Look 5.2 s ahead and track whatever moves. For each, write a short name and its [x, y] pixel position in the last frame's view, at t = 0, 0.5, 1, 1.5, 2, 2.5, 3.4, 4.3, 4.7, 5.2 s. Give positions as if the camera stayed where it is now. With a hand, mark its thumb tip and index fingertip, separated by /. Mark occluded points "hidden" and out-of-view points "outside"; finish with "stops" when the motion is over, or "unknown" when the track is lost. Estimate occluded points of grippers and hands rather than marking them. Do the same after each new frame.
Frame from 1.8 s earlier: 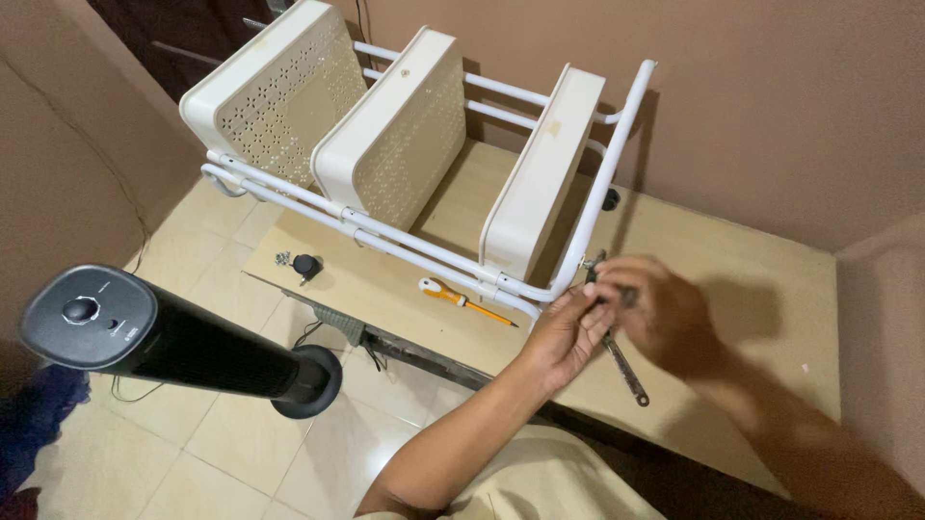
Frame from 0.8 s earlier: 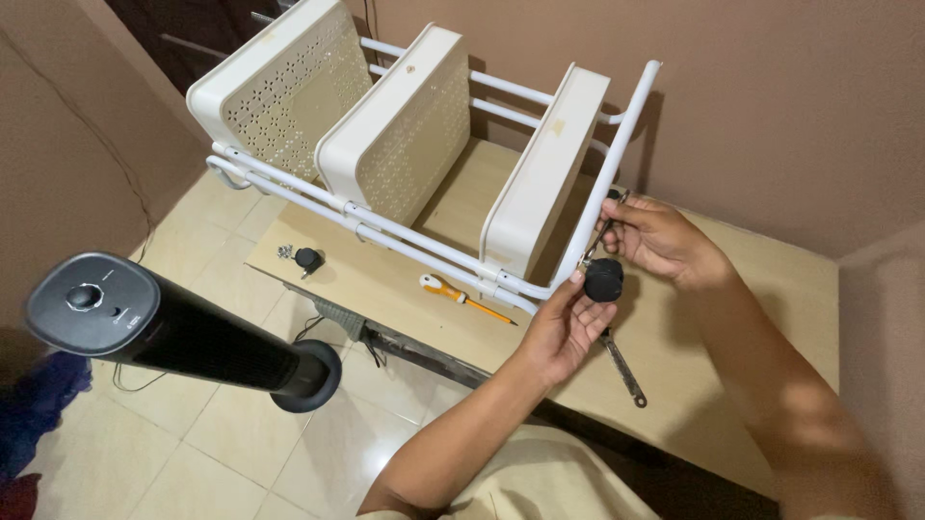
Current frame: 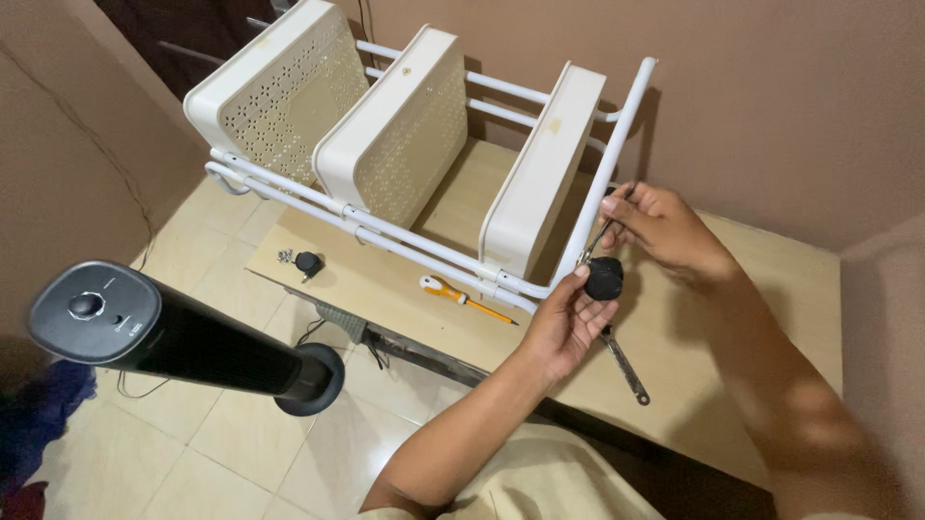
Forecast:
small open-end spanner: [608, 222] [612, 222] [611, 229] [578, 298] [610, 221] [604, 222] [612, 225] [612, 223] [604, 230] [602, 232]
right hand: [612, 202]/[605, 216] [616, 198]/[606, 211] [607, 218]/[604, 224] [581, 299]/[578, 288] [616, 196]/[609, 208] [606, 200]/[598, 213] [606, 217]/[605, 224] [624, 194]/[615, 208] [610, 204]/[603, 215] [609, 205]/[597, 220]

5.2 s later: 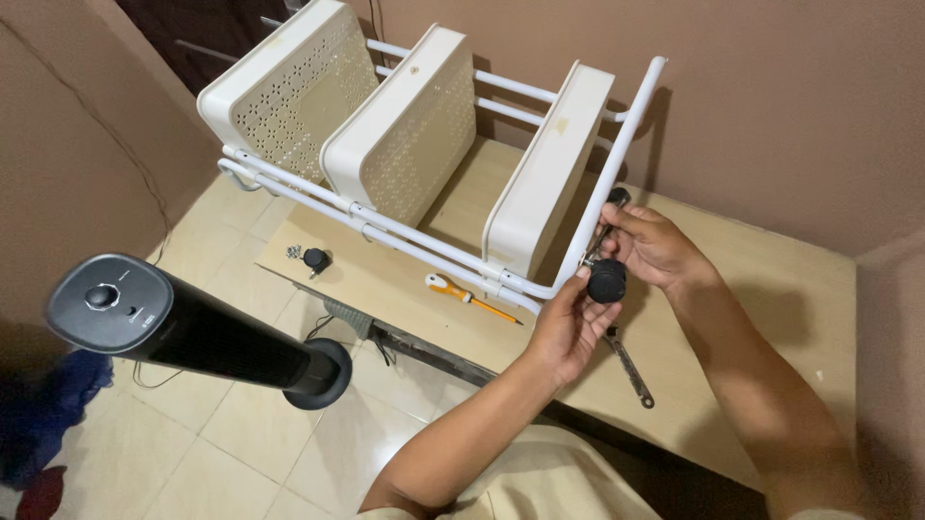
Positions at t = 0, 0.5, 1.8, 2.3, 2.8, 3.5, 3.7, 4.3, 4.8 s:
small open-end spanner: [604, 233] [603, 234] [617, 227] [618, 252] [649, 231] [605, 229] [601, 231] [608, 225] [612, 222]
right hand: [611, 205]/[599, 221] [611, 205]/[599, 220] [624, 207]/[615, 216] [608, 259]/[613, 256] [653, 224]/[650, 226] [609, 202]/[599, 214] [608, 206]/[595, 218] [614, 204]/[607, 215] [610, 210]/[607, 220]

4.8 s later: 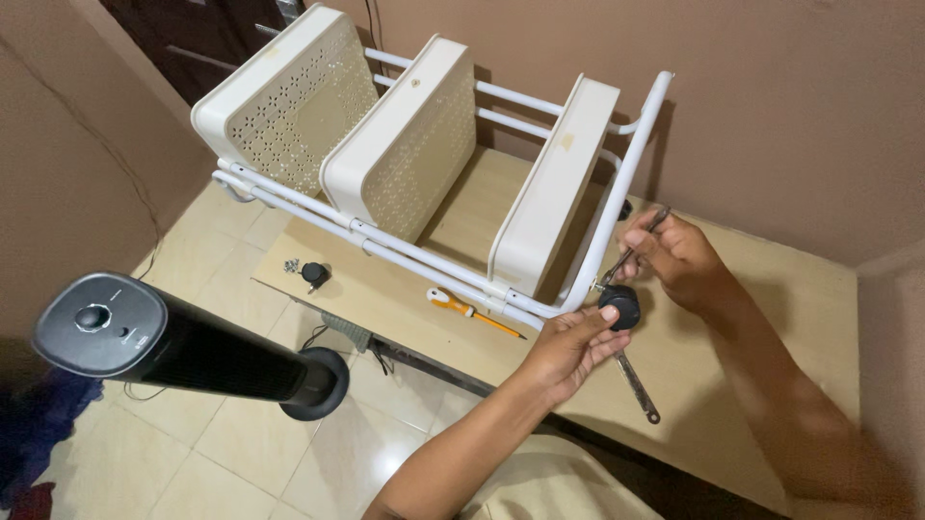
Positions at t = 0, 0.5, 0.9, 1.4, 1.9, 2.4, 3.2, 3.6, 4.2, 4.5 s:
small open-end spanner: [633, 247] [603, 334] [655, 253] [628, 255] [626, 261] [628, 261] [633, 312] [658, 257] [618, 266] [620, 261]
left hand: [609, 310]/[622, 310] [604, 317]/[606, 320] [603, 306]/[618, 304] [605, 302]/[623, 300] [605, 301]/[620, 302] [606, 301]/[622, 302] [607, 308]/[618, 309] [602, 304]/[615, 302] [606, 303]/[615, 293] [604, 300]/[614, 291]
right hand: [632, 235]/[627, 244] [604, 322]/[605, 317] [666, 233]/[650, 245] [631, 230]/[615, 244] [635, 230]/[617, 244] [634, 235]/[619, 248] [629, 314]/[631, 305] [670, 239]/[659, 247] [629, 236]/[614, 246] [632, 229]/[620, 245]

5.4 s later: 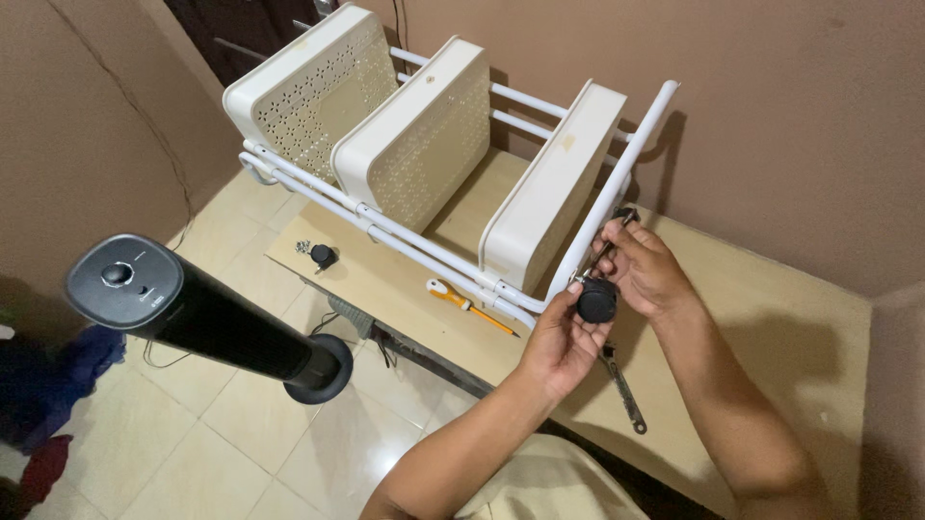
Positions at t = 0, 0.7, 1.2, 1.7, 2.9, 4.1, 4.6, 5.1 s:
black caster wheel: [597, 300] [597, 304] [597, 308] [599, 303] [590, 299] [597, 301] [608, 281] [603, 292]
small open-end spanner: [606, 247] [570, 328] [645, 255] [629, 250] [498, 356] [602, 396] [607, 399] [610, 393]
left hand: [575, 286]/[589, 281] [578, 302]/[591, 296] [580, 285]/[591, 284] [579, 292]/[587, 279] [477, 332]/[494, 330] [592, 388]/[594, 385] [593, 386]/[595, 385] [603, 376]/[602, 374]
right hand: [616, 222]/[608, 233] [573, 313]/[572, 302] [650, 242]/[641, 247] [641, 226]/[632, 239] [608, 277]/[596, 273] [584, 280]/[573, 286] [578, 283]/[578, 284] [580, 290]/[583, 278]

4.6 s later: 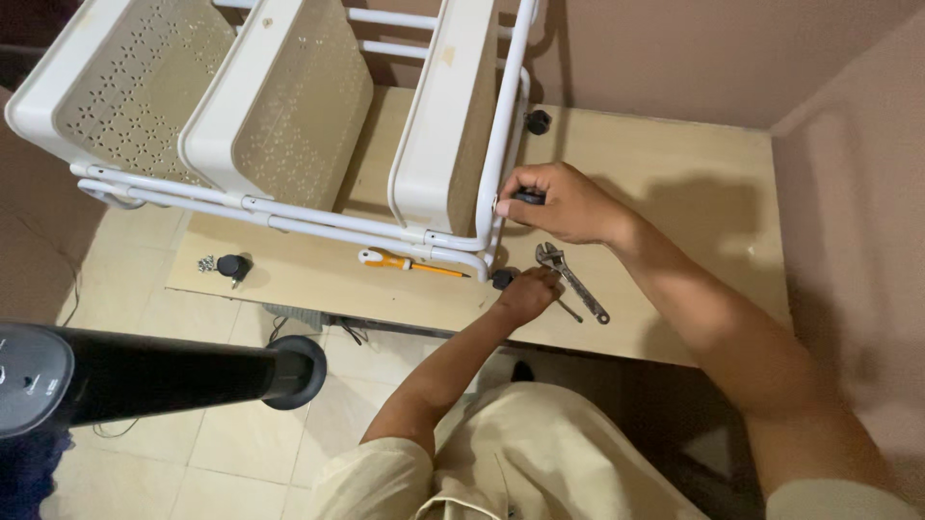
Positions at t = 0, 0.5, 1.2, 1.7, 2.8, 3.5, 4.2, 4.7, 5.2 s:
black caster wheel: [529, 196] [528, 208] [526, 223] [531, 193] [519, 199] [524, 196] [519, 220] [528, 196] [523, 205]
small open-end spanner: [564, 303] [565, 297] [564, 301] [545, 299] stops
left hand: [548, 296]/[550, 294] [555, 283]/[553, 282] [554, 303]/[556, 284] [512, 285]/[503, 270] [490, 248]/[478, 216] [492, 203]/[472, 173] [498, 213]/[479, 161] stops
right hand: [498, 208]/[501, 209] [502, 217]/[500, 203] [511, 196]/[502, 218] [504, 208]/[507, 187] [495, 215]/[499, 194] [510, 214]/[509, 184] [516, 237]/[516, 202] [527, 206]/[522, 188] [515, 232]/[519, 187]

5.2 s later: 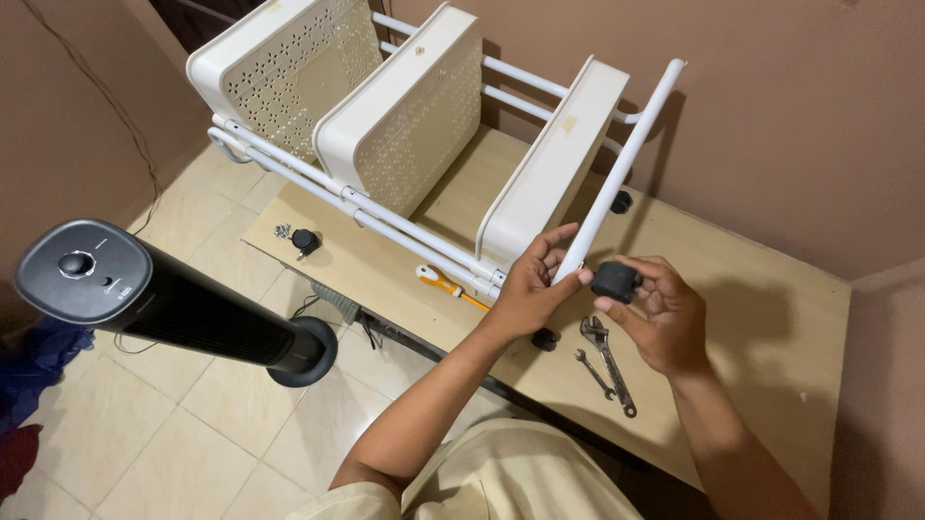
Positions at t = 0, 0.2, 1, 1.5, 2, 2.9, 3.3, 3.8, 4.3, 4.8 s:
left hand: [586, 277]/[574, 228] [585, 280]/[577, 226] [584, 278]/[573, 228] [588, 273]/[574, 235] [584, 282]/[575, 232] [583, 283]/[578, 228] [590, 273]/[576, 227] [583, 283]/[560, 218] stops
right hand: [598, 303]/[616, 265] [596, 311]/[608, 282] [618, 283]/[610, 269] [607, 296]/[621, 268] [601, 312]/[617, 280] [601, 313]/[620, 277] [614, 296]/[625, 270] [605, 316]/[620, 284] [628, 283]/[617, 273] [603, 312]/[621, 284]

